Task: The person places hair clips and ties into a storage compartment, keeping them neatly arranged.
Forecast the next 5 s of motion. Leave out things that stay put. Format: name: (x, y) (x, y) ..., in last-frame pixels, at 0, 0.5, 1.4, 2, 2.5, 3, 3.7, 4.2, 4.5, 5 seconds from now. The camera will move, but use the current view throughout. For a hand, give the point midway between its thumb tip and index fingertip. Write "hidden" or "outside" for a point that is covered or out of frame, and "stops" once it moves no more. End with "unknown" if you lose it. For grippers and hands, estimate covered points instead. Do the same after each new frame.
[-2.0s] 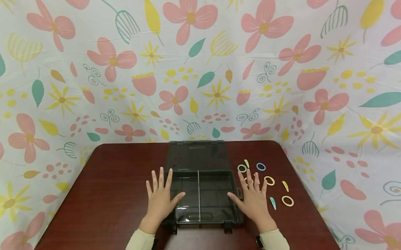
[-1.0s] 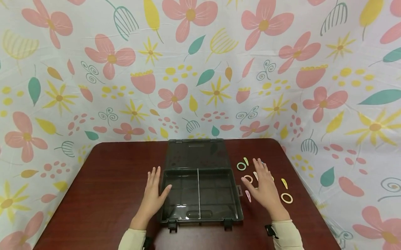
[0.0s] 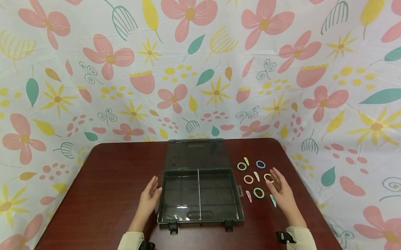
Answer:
mint green hair tie: (259, 192) (259, 192) (259, 192) (256, 193) (257, 194) (259, 190) (252, 178) (235, 175) (224, 173) (208, 172)
right hand: (276, 174) (272, 181) (268, 187) (266, 190) (267, 192) (269, 188) (261, 176) (245, 171) (235, 169) (219, 169)

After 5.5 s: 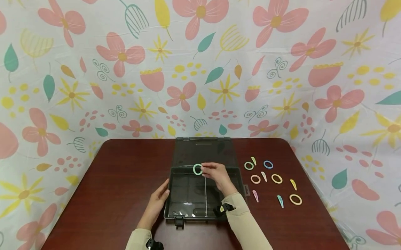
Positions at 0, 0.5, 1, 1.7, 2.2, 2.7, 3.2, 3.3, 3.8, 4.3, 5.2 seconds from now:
mint green hair tie: (198, 169) (183, 171) (177, 174) (177, 176) stops
right hand: (208, 167) (193, 169) (187, 172) (186, 175) (186, 174) (186, 172) (194, 162) (196, 159) (219, 148) (246, 146) (262, 161)

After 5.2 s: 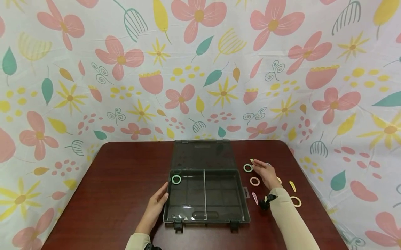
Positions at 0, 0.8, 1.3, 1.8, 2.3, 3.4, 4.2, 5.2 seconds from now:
mint green hair tie: (248, 168) (245, 169) (246, 171) (248, 168) (248, 165) (224, 157) (197, 162) (179, 173)
right hand: (261, 162) (254, 167) (254, 168) (258, 165) (259, 161) (235, 156) (207, 160) (189, 173)

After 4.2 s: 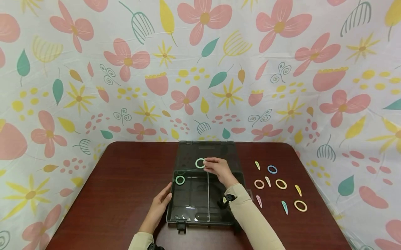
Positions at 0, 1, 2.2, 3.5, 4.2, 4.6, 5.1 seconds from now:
mint green hair tie: (200, 163) (183, 174) (183, 179) stops
right hand: (211, 161) (193, 174) (192, 179) (227, 158) (276, 163) (288, 173) (290, 180)

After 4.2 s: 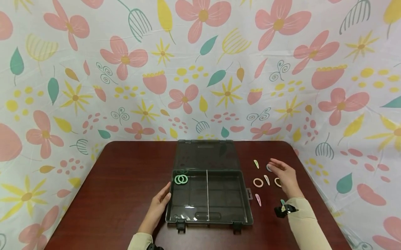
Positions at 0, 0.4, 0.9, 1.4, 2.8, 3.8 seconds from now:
yellow hair tie: (279, 182) (279, 182) (279, 182) (277, 182) (277, 176) (249, 164)
right hand: (275, 161) (287, 171) (289, 178) (287, 181) (287, 175) (259, 163)

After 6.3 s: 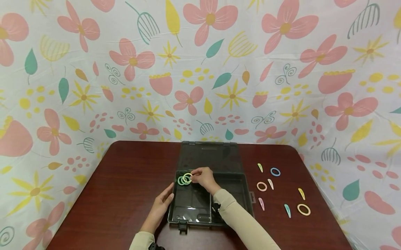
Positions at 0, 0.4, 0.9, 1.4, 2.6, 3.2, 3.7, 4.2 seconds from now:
right hand: (197, 176) (197, 177) (197, 177) (199, 174) (256, 167) (286, 181) (306, 191) (309, 200)

